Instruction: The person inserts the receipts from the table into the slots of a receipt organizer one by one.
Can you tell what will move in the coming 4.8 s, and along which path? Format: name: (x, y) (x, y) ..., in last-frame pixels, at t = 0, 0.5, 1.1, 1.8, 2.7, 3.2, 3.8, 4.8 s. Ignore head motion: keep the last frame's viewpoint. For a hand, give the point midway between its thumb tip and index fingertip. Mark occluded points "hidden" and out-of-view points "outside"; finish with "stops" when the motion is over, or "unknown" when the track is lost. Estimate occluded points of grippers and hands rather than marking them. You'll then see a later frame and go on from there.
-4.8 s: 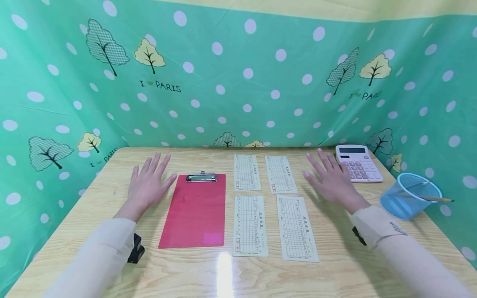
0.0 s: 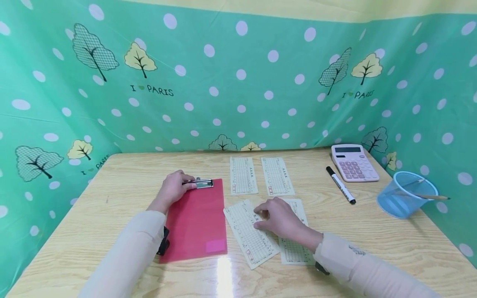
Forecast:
paper receipt: (251, 233) (251, 234) (251, 233) (255, 229) (261, 212) (230, 214) (203, 222) (200, 216)
right hand: (252, 221) (253, 228) (250, 224) (258, 225) (267, 208) (239, 208) (209, 213) (211, 209)

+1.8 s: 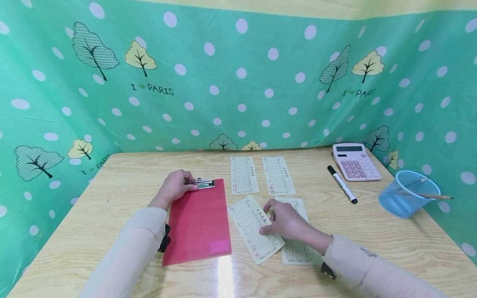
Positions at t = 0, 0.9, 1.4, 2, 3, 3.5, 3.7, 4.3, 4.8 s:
paper receipt: (256, 228) (262, 211) (231, 213) (204, 221) (201, 216) (199, 207) (198, 204) (198, 197) (198, 196)
right hand: (259, 224) (268, 207) (240, 207) (210, 213) (212, 209) (211, 201) (209, 195) stops

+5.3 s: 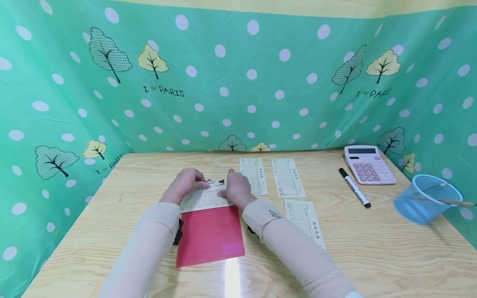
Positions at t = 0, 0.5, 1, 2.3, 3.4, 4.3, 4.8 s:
paper receipt: (305, 223) (305, 223) (305, 223) (305, 223) (305, 223) (305, 223) (327, 243)
right hand: (220, 187) (219, 187) (219, 192) (244, 188) (293, 194) (311, 215) (309, 218)

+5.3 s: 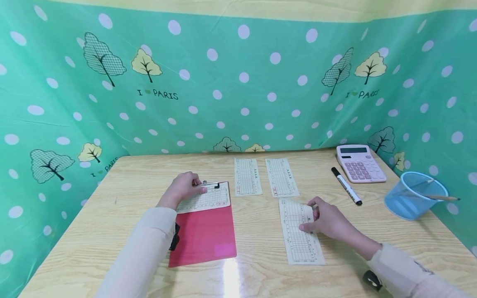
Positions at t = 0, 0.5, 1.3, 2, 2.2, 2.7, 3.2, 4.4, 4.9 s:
paper receipt: (301, 231) (300, 229) (298, 225) (298, 227) (297, 223) (287, 209) (259, 196) (204, 210) (204, 207)
right hand: (302, 218) (305, 226) (306, 223) (302, 226) (302, 225) (293, 206) (267, 190) (209, 203) (213, 198)

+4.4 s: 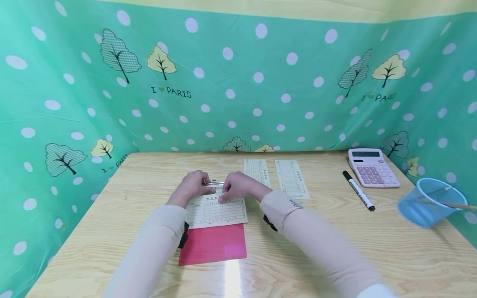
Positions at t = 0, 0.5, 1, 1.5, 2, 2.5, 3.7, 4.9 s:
paper receipt: (216, 210) (216, 207) (214, 207) (212, 202) (212, 199) stops
right hand: (220, 203) (224, 198) (225, 199) (226, 195) (225, 192) (225, 191) (227, 190) (232, 192)

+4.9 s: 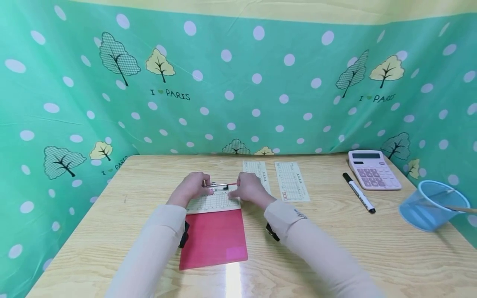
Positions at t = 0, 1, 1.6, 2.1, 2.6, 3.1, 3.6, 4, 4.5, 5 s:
paper receipt: (257, 174) (257, 174) (257, 174) (255, 179) (254, 178) (255, 176) (254, 173) (245, 173) (231, 207) (216, 210)
right hand: (231, 194) (257, 182) (264, 175) (260, 184) (259, 185) (263, 183) (262, 172) (254, 174) (242, 201) (227, 205)

